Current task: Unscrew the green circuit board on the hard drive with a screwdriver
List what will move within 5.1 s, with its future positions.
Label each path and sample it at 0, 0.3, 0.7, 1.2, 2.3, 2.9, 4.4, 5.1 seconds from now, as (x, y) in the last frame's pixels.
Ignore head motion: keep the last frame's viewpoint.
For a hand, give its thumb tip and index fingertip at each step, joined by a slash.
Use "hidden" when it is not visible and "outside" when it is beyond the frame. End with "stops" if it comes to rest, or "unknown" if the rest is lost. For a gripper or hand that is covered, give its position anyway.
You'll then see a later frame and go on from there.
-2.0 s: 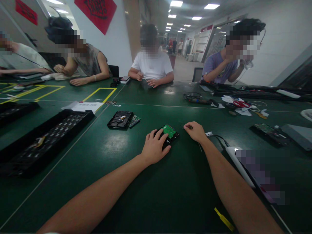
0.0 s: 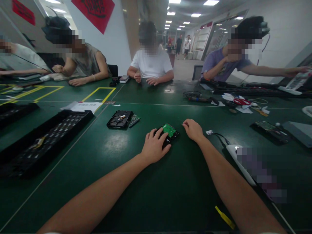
black and yellow screwdriver: (195, 137) (195, 136) (195, 136) (195, 133) (196, 135) (194, 143) (191, 146) (189, 144)
right hand: (183, 124)/(183, 125) (184, 122)/(185, 124) (186, 123)/(185, 123) (187, 123)/(186, 123) (189, 123)/(190, 124) (182, 130)/(182, 130) (176, 135)/(176, 137) (185, 133)/(179, 131)

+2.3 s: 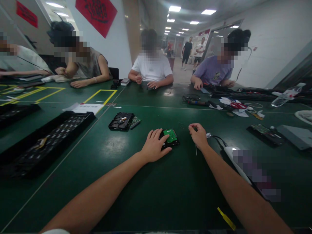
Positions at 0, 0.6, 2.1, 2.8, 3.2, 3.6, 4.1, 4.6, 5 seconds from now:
black and yellow screwdriver: (195, 137) (193, 144) (191, 148) (189, 145) (189, 137) (196, 128) (188, 127) (190, 128) (195, 121)
left hand: (171, 149)/(170, 136) (169, 148)/(169, 135) (169, 148)/(170, 139) (169, 148)/(170, 138) (169, 148)/(170, 138) (169, 148)/(171, 138) (169, 151)/(172, 141) stops
right hand: (189, 125)/(189, 126) (182, 133)/(182, 133) (177, 137)/(176, 138) (185, 135)/(179, 133) (186, 128)/(187, 126) (193, 126)/(198, 121) (187, 132)/(191, 118) (187, 132)/(192, 119) (190, 124)/(200, 110)

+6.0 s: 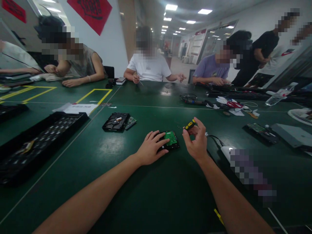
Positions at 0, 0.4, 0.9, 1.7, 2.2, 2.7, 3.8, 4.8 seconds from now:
right hand: (184, 131)/(194, 117) (181, 133)/(190, 120) (180, 133)/(189, 120) (179, 133)/(188, 121) (180, 132)/(188, 120) (183, 132)/(189, 118) (184, 132)/(188, 118) (179, 132)/(184, 120)

